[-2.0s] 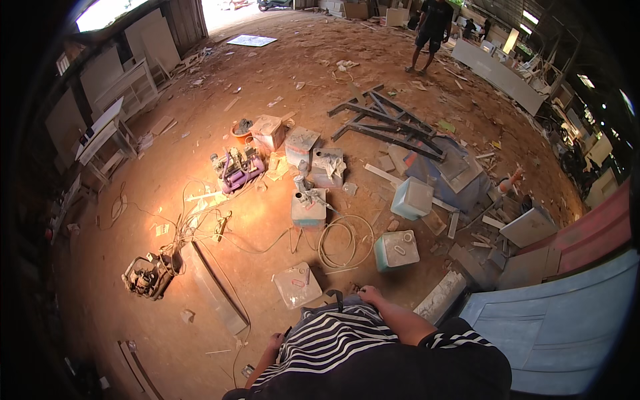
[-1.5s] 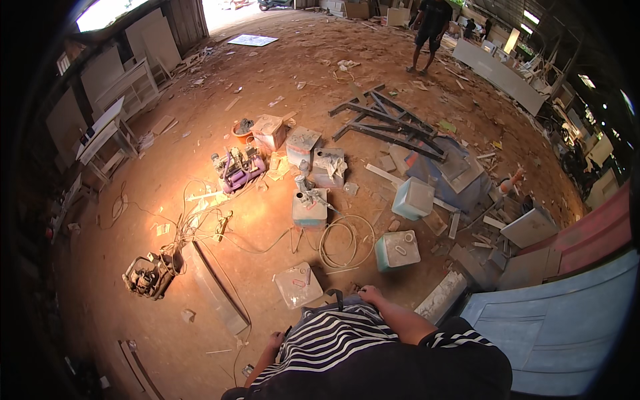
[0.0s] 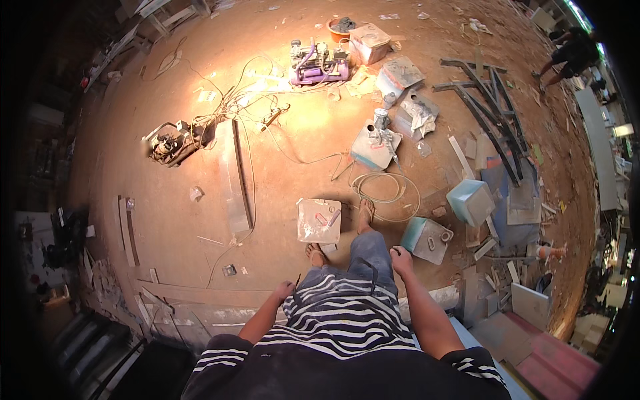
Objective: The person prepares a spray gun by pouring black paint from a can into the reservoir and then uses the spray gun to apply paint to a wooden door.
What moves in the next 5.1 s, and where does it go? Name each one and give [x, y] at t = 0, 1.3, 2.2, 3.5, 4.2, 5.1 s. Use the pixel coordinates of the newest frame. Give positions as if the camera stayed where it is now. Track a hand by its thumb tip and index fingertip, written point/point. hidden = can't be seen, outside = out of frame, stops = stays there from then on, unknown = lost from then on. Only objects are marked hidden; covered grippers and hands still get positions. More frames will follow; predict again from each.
metal spray gun with cup: [382, 128] [365, 176] [225, 77] [278, 50] [282, 49] [268, 35]
round paint-stained spray gun lid: [381, 113] [375, 167] [238, 69] [284, 28] stops
long thin air hose: [385, 196] [404, 215] [322, 154] [288, 161] [287, 154] hidden
left hand: [295, 288]/[294, 290] [313, 198]/[306, 200] [231, 68]/[229, 74] [281, 73]/[283, 81] [277, 67]/[278, 75] [262, 24]/[258, 33]
right hand: [392, 251]/[394, 249] [370, 188]/[372, 183] [227, 78]/[229, 73] [339, 69]/[348, 66] [339, 67]/[344, 67] [256, 48]/[261, 40]

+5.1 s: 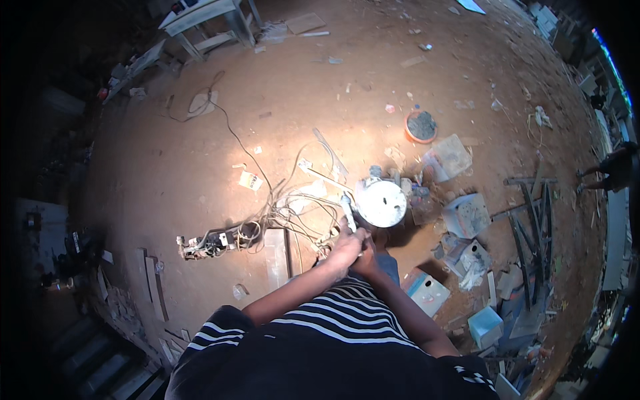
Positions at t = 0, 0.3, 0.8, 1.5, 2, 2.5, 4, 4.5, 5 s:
metal spray gun with cup: [360, 212] [353, 216] [344, 239] [350, 251] [295, 251] [245, 180] [191, 23] [179, 22] [170, 25]
round paint-stained spray gun lid: [382, 203] [386, 172] [348, 223] [363, 254] [247, 243] [245, 132] outside outside [214, 1]
left hand: [365, 232]/[351, 221] [343, 245]/[319, 202] [367, 227]/[362, 189] [379, 256]/[379, 217] [287, 264]/[282, 213] [205, 200]/[221, 189] [197, 20]/[198, 21] [183, 22]/[182, 22] [174, 25]/[173, 26]
right hand: [346, 248]/[352, 231] [347, 244]/[349, 236] [337, 259]/[342, 242] [339, 266]/[345, 248] [287, 265]/[291, 246] [245, 206]/[247, 189] [183, 9]/[183, 1] outside outside

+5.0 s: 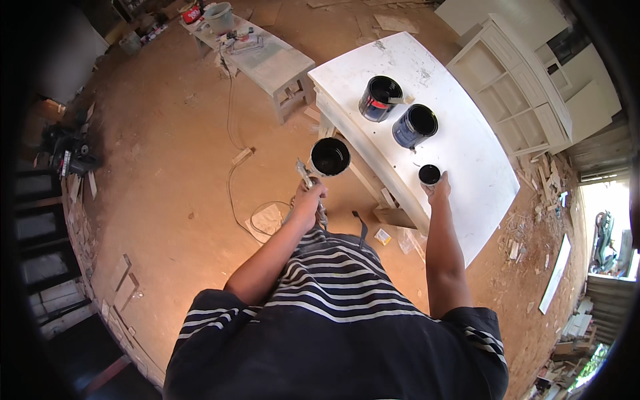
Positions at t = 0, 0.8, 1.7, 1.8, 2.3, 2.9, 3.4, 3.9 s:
metal spray gun with cup: [318, 170] [330, 135] [329, 132] [330, 130] [327, 131] [325, 135] [323, 136] [335, 129]
black paint can with red label: [380, 99] [375, 100] [367, 97] [365, 97] [354, 98] [348, 101] [346, 101] [367, 97]
wooden stirring stick: [400, 100] [413, 78] [388, 75] [386, 76] [361, 82] [343, 93] [338, 95] [391, 75]
left hand: [324, 189]/[320, 186] [337, 148]/[333, 147] [335, 145]/[331, 144] [335, 143]/[331, 142] [334, 143]/[330, 142] [332, 146]/[327, 144] [331, 147]/[325, 143] [341, 139]/[336, 137]
right hand: [447, 172]/[437, 175] [372, 113]/[393, 78] [370, 112]/[365, 73] [369, 112]/[362, 74] [363, 111]/[345, 78] [357, 113]/[334, 83] [355, 113]/[332, 84] [371, 112]/[362, 73]

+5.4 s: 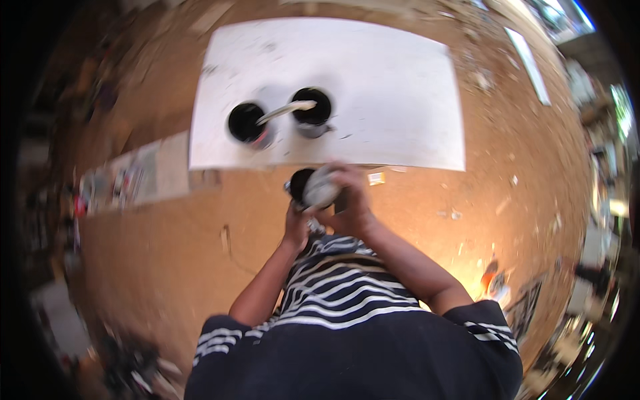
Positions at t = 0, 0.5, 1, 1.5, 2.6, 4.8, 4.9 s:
metal spray gun with cup: [300, 194] [339, 215] [405, 299] [413, 378] outside outside outside
round paint-stained spray gun lid: [322, 187] [365, 224] [432, 336] outside outside outside outside
long thin air hose: hidden [430, 325] [417, 355] [436, 390] outside outside outside
left hand: [311, 207]/[310, 195] [348, 220]/[352, 210] [404, 316]/[407, 301] [405, 380]/[408, 378] outside outside outside
right hand: [313, 207]/[336, 174] [348, 243]/[371, 226] [419, 343]/[436, 337] outside outside outside outside

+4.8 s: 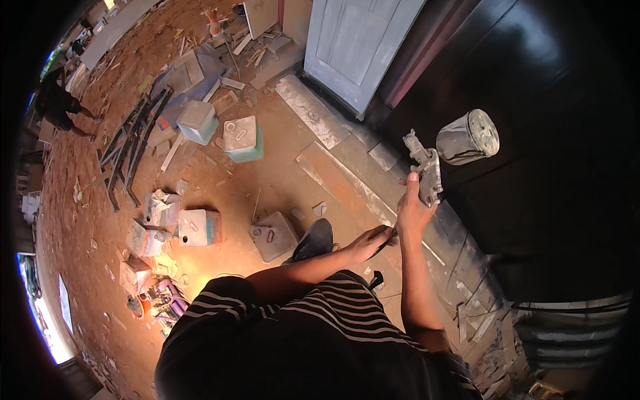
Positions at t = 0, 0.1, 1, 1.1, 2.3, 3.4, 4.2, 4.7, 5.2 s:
metal spray gun with cup: [436, 157] [440, 125] [346, 20] [340, 16] [380, 23] [348, 25] [350, 83] [354, 87] [321, 61]
round paint-stained spray gun lid: [483, 132] [482, 99] outside outside [392, 10] [363, 13] [364, 75] [369, 80] [331, 50]
long thin air hose: [385, 243] [395, 213] [355, 95] [352, 90] [377, 68] [301, 68] [303, 93] [303, 95] [287, 86]
left hand: [387, 233]/[396, 235] [387, 235]/[387, 233] [356, 121]/[355, 128] [355, 117]/[354, 124] [342, 97]/[339, 104] [274, 125]/[264, 134] [271, 121]/[265, 120] stops
right hand: [413, 174]/[412, 171] [421, 138]/[421, 136] [340, 28]/[339, 30] [336, 26]/[335, 28] [376, 29]/[375, 33] [339, 28]/[341, 31] [340, 84]/[341, 88] [345, 88]/[347, 93] [315, 65]/[318, 68]

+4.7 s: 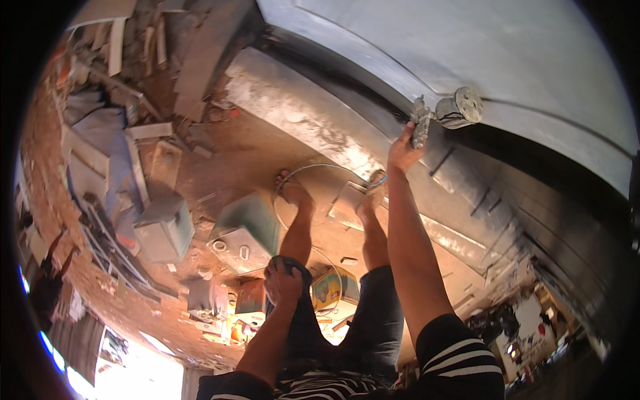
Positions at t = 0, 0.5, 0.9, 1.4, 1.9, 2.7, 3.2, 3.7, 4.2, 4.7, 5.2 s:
metal spray gun with cup: [431, 116] [329, 35] outside hidden hidden hidden hidden hidden [608, 320] outside hidden
round paint-stained spray gun lid: [469, 104] outside outside hidden hidden hidden hidden hidden hidden hidden hidden
long thin air hose: [318, 166] [271, 160] [273, 182] hidden hidden hidden hidden outside [470, 354] outside outside
left hand: [296, 270]/[280, 259] [298, 271]/[283, 262] [298, 270]/[286, 260] [358, 251]/[318, 200] [361, 242]/[351, 219] outside/[372, 387] outside/[324, 393] [242, 342]/[239, 331] [268, 350]/[256, 334] [496, 381]/[500, 368] [515, 386]/[519, 381]
right hand: [412, 124]/[413, 125] [313, 57]/[322, 56] [331, 9]/[343, 7] unknown

